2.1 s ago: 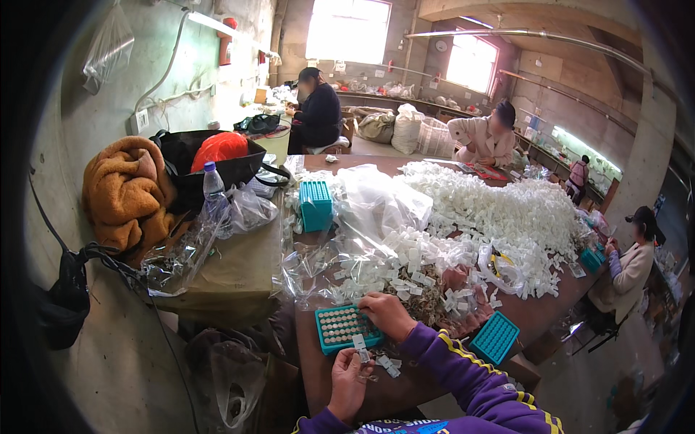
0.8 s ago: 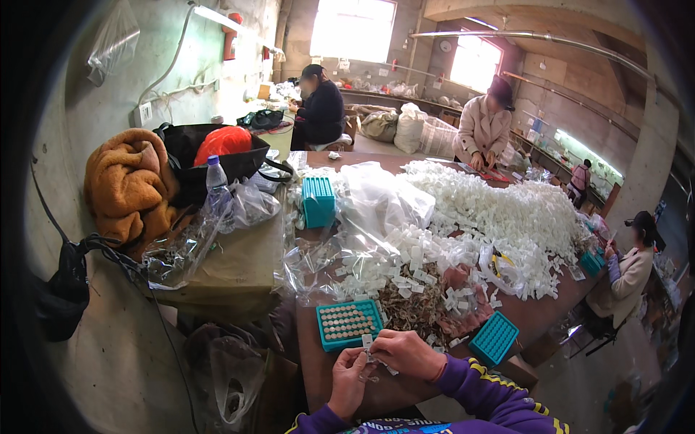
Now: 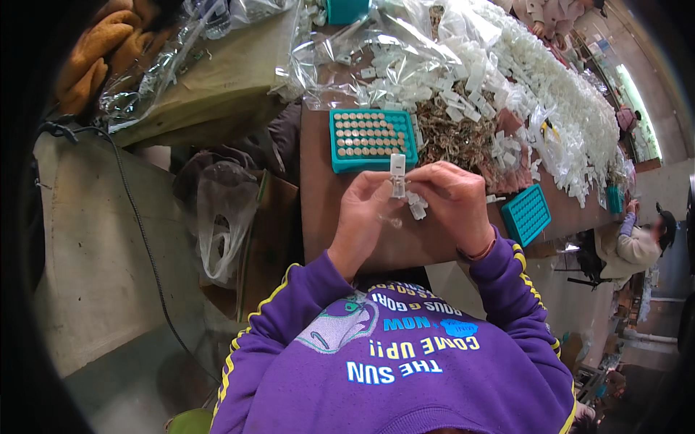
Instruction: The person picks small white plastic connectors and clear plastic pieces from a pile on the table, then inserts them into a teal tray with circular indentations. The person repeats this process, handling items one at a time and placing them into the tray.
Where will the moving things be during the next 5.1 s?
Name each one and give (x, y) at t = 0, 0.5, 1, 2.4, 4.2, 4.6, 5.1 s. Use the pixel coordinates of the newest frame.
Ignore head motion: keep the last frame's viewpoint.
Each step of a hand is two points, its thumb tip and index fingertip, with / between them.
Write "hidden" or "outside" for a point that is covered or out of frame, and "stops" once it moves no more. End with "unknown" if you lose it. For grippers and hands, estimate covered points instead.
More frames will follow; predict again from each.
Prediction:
white plastic battery case with LED wire: (397, 177) (400, 179) (391, 175) (394, 181) (409, 202) (411, 205) (404, 200)
left hand: (387, 181)/(392, 178) (391, 183)/(395, 180) (379, 179)/(385, 174) (387, 183)/(390, 181) (397, 193)/(408, 189) (405, 203)/(407, 195) (391, 193)/(401, 187)
right hand: (412, 185)/(413, 177) (409, 181)/(410, 174) (414, 172)/(412, 154) (404, 190)/(398, 169) (409, 206)/(409, 187) (411, 209)/(412, 189) (413, 218)/(417, 194)

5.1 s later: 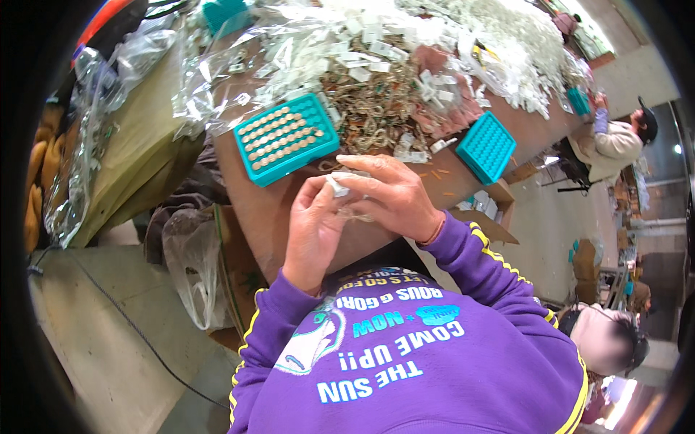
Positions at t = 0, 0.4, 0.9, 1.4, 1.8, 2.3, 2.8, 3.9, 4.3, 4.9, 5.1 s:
white plastic battery case with LED wire: (339, 187) (339, 189) (341, 188) (341, 191) (338, 188) (337, 188) (327, 189) (334, 196) (334, 201) (339, 210) (332, 192)
left hand: (323, 185)/(332, 174) (321, 190)/(327, 179) (324, 193)/(325, 181) (325, 191)/(329, 182) (323, 186)/(329, 177) (323, 187)/(329, 179) (314, 187)/(318, 173) (316, 188)/(322, 174) (319, 189)/(324, 176) (330, 190)/(335, 181) (325, 187)/(331, 181)
right hand: (355, 201)/(348, 176) (451, 165)/(451, 156) (452, 118)/(453, 111) (459, 119)/(458, 113) (455, 117)/(455, 113) (462, 115)/(460, 115) (374, 176)/(370, 166) (347, 197)/(341, 183) (348, 202)/(343, 186) (345, 207)/(338, 191) (339, 193)/(337, 179)

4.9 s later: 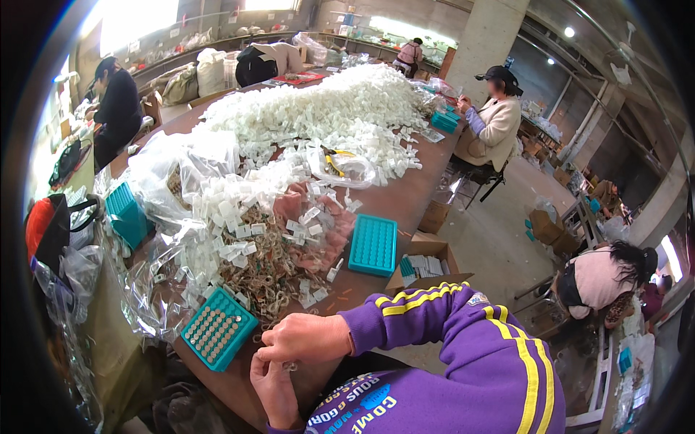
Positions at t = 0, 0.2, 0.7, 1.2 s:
white plastic battery case with LED wire: (285, 365) (271, 355) (278, 350) (280, 348)
right hand: (287, 361)/(274, 353) (275, 354)/(267, 346) (281, 345)/(277, 341) (285, 340)/(281, 339)

